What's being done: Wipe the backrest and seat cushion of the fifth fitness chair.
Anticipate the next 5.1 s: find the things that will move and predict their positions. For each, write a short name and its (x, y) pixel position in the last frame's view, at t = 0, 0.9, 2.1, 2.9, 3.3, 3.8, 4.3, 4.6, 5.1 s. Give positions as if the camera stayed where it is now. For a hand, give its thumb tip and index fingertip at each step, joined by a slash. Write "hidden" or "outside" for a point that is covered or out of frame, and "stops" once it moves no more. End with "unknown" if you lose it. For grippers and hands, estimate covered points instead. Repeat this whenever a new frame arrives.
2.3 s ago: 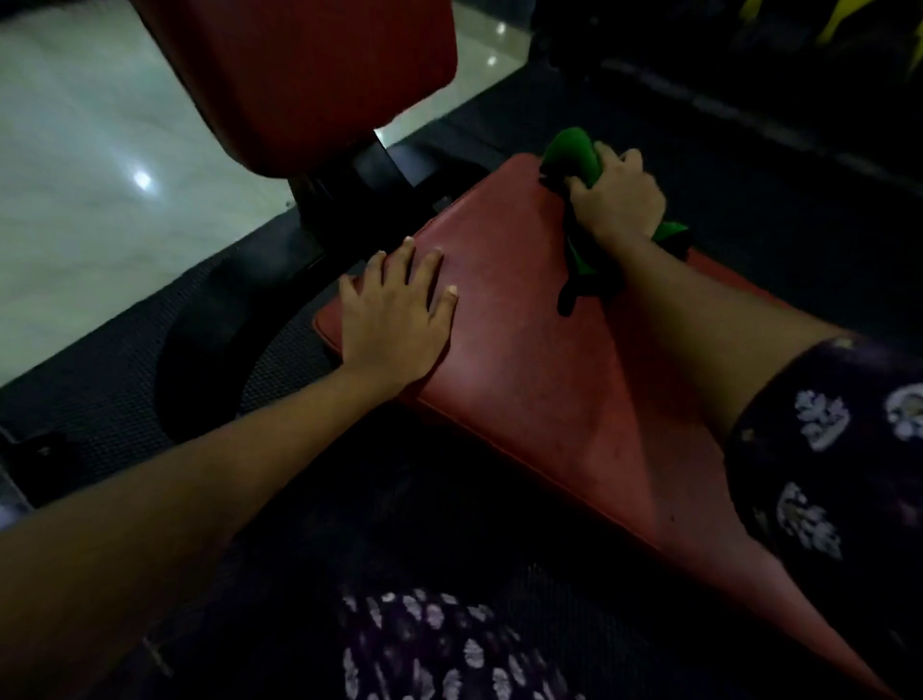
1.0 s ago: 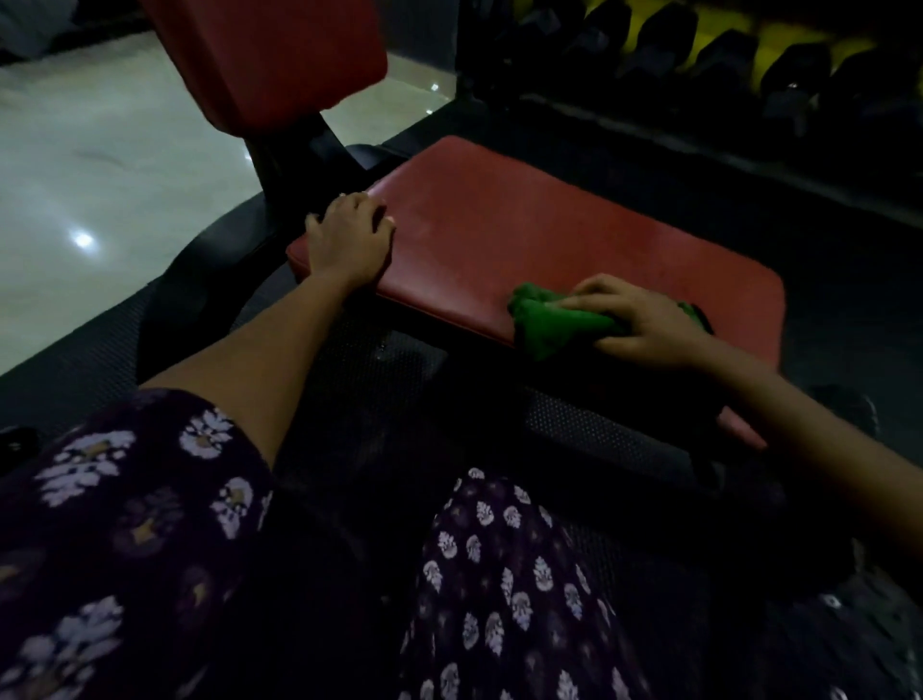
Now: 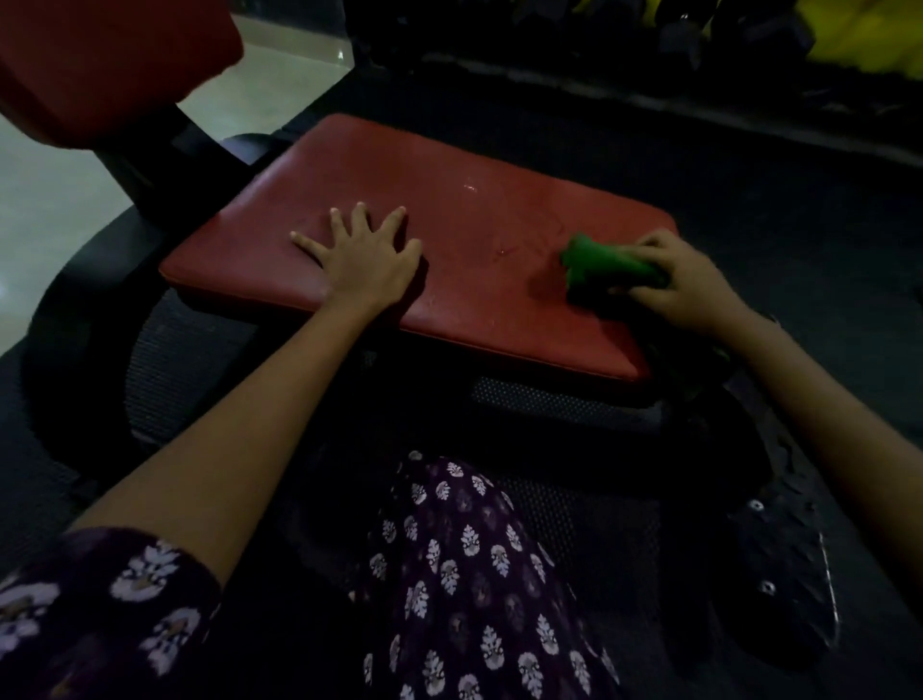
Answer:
green and black cleaning cloth: (620, 280) (532, 273) (607, 264) (498, 184) (629, 212) (651, 318) (634, 211) (621, 300) (637, 385)
left hand: (417, 233)/(398, 204) (411, 232)/(393, 207) (477, 248)/(450, 208) (437, 223)/(404, 196) (435, 229)/(403, 205) (439, 231)/(403, 206) (445, 225)/(412, 202) (438, 235)/(416, 225) (387, 261)/(324, 223)
right hand: (608, 277)/(600, 238) (523, 275)/(515, 226) (599, 261)/(610, 218) (486, 185)/(473, 147) (625, 205)/(635, 170) (647, 318)/(660, 275) (631, 200)/(644, 175) (619, 317)/(604, 265) (620, 409)/(584, 371)

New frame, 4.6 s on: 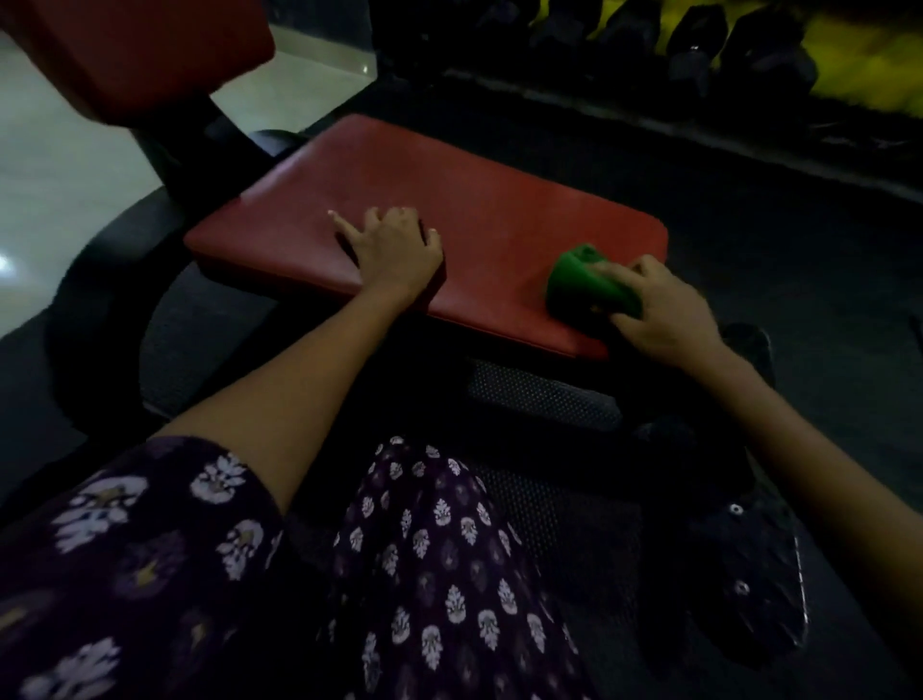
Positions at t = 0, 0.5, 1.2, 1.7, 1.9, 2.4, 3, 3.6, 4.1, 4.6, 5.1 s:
green and black cleaning cloth: (598, 293) (608, 369) (552, 364) (513, 346) (497, 339) (483, 341) (409, 323) (382, 316) (384, 286) (449, 274) (543, 270)
left hand: (431, 227)/(411, 219) (380, 249)/(324, 212) (355, 247)/(333, 216) (334, 278)/(325, 229) (242, 306)/(238, 233) (262, 288)/(246, 237) (221, 249)/(230, 233) (212, 248)/(227, 233) (206, 253)/(215, 235) (214, 250)/(222, 233) (373, 257)/(349, 215)
right hand: (596, 309)/(584, 260) (592, 392)/(559, 355) (524, 373)/(495, 353) (481, 365)/(463, 338) (463, 359)/(452, 326) (456, 353)/(410, 330) (389, 335)/(341, 315) (354, 325)/(309, 309) (364, 298)/(360, 253) (429, 256)/(434, 219) (526, 266)/(534, 223)

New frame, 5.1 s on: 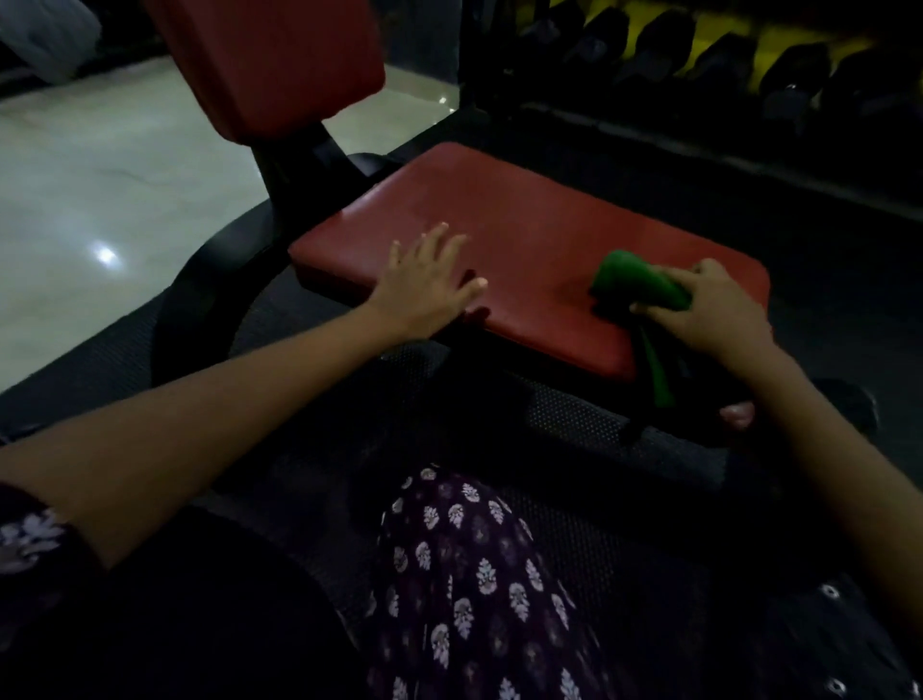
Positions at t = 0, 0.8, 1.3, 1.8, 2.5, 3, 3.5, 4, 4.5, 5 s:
green and black cleaning cloth: (649, 310) (751, 366) (762, 430) (767, 280) (750, 258) (752, 273) (752, 265) (716, 243) (682, 222) (715, 231)
left hand: (480, 279)/(459, 236) (593, 319)/(565, 275) (687, 313)/(669, 269) (703, 314)/(690, 273) (686, 277)/(667, 238) (595, 206)/(527, 185) (596, 199)/(531, 185) (585, 205)/(522, 186) (588, 206)/(529, 191) (509, 174)/(464, 160)
right hand: (632, 304)/(645, 262) (742, 370)/(761, 341) (766, 420)/(779, 404) (767, 272)/(787, 259) (754, 249)/(776, 237) (739, 266)/(766, 253) (737, 265)/(756, 247) (681, 227)/(669, 233) (653, 211)/(638, 215) (686, 229)/(671, 236)

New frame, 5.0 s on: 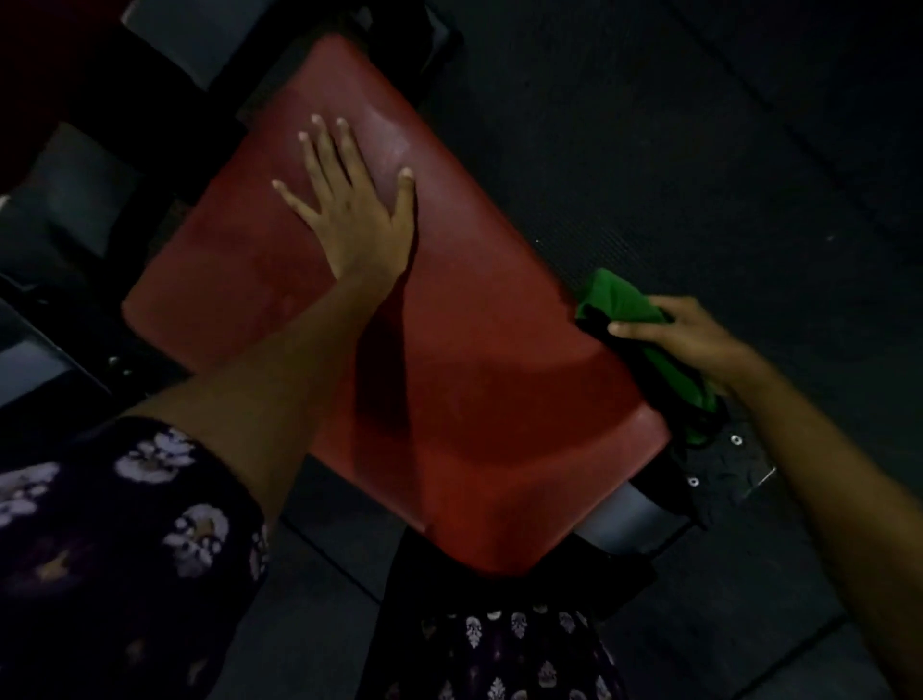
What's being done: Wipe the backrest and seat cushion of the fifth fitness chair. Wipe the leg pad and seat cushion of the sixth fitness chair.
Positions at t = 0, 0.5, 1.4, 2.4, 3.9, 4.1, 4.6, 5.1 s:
green and black cleaning cloth: (645, 346) (543, 248) (353, 28) (360, 73) (297, 406) outside hidden hidden
left hand: (398, 168)/(331, 122) (397, 172)/(342, 126) (386, 171)/(344, 130) (338, 214)/(284, 178) (184, 441)/(162, 387) outside unknown
right hand: (607, 335)/(602, 314) (515, 247)/(513, 212) (332, 46)/(333, 31) (335, 70)/(349, 21) (158, 397)/(180, 324) outside unknown

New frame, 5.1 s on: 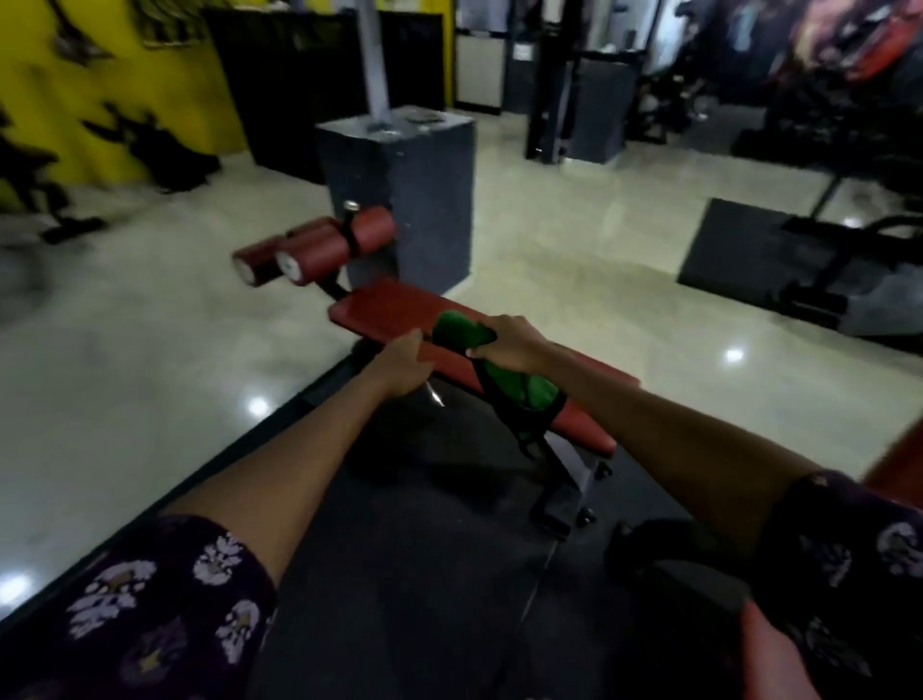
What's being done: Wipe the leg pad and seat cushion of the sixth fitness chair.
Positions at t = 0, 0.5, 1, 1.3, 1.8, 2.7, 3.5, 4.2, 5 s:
green and black cleaning cloth: (502, 372) (252, 303) (138, 237) (95, 217) (88, 182) (146, 141) (240, 151) (246, 185) (265, 214)
left hand: (424, 355)/(418, 342) (165, 316)/(151, 298) (63, 248)/(48, 233) (30, 228)/(16, 218) (25, 181)/(20, 173) (111, 135)/(115, 130) (227, 137)/(241, 134) (272, 163)/(283, 167) (301, 209)/(312, 214)
right hand: (457, 346)/(460, 330) (212, 295)/(223, 290) (95, 219)/(105, 217) (55, 205)/(67, 202) (54, 165)/(69, 163) (130, 127)/(141, 127) (238, 140)/(249, 143) (257, 175)/(268, 182) (270, 211)/(274, 217)

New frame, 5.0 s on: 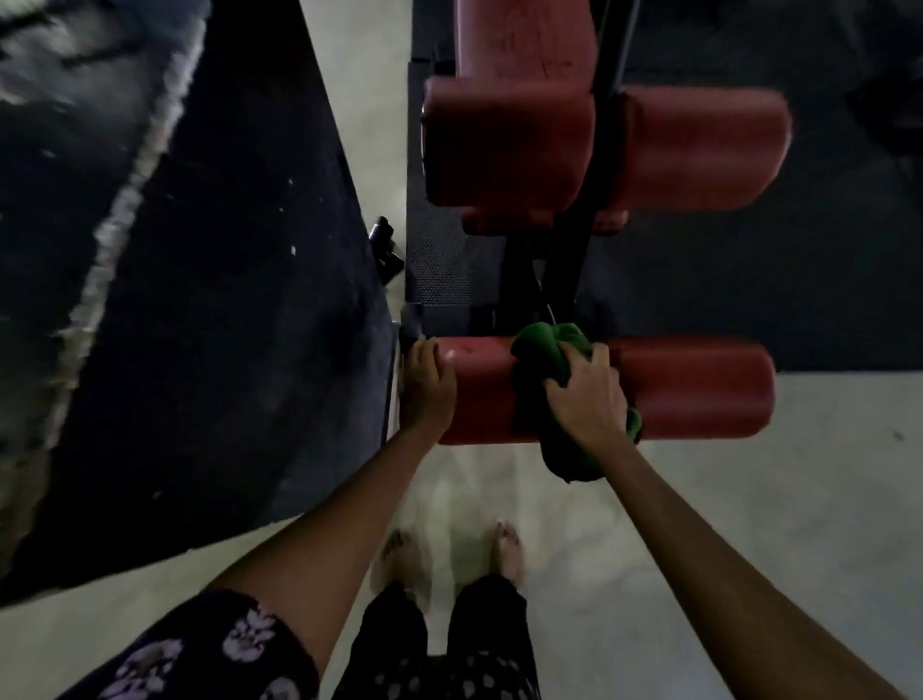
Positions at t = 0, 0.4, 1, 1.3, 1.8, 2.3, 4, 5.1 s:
green and black cleaning cloth: (562, 382) (550, 367) (487, 367) (495, 350) (491, 348) (486, 368) (545, 447) (668, 390)
left hand: (444, 354)/(429, 331) (436, 361)/(432, 341) (435, 363)/(430, 343) (435, 364)/(429, 346) (434, 361)/(431, 344) (433, 364)/(432, 342) (484, 341)/(481, 340) (588, 348)/(574, 324)
right hand: (546, 376)/(560, 342) (521, 349)/(542, 331) (480, 357)/(485, 328) (446, 331)/(458, 322) (438, 325)/(457, 320) (464, 376)/(464, 332) (541, 435)/(563, 458) (668, 397)/(692, 360)

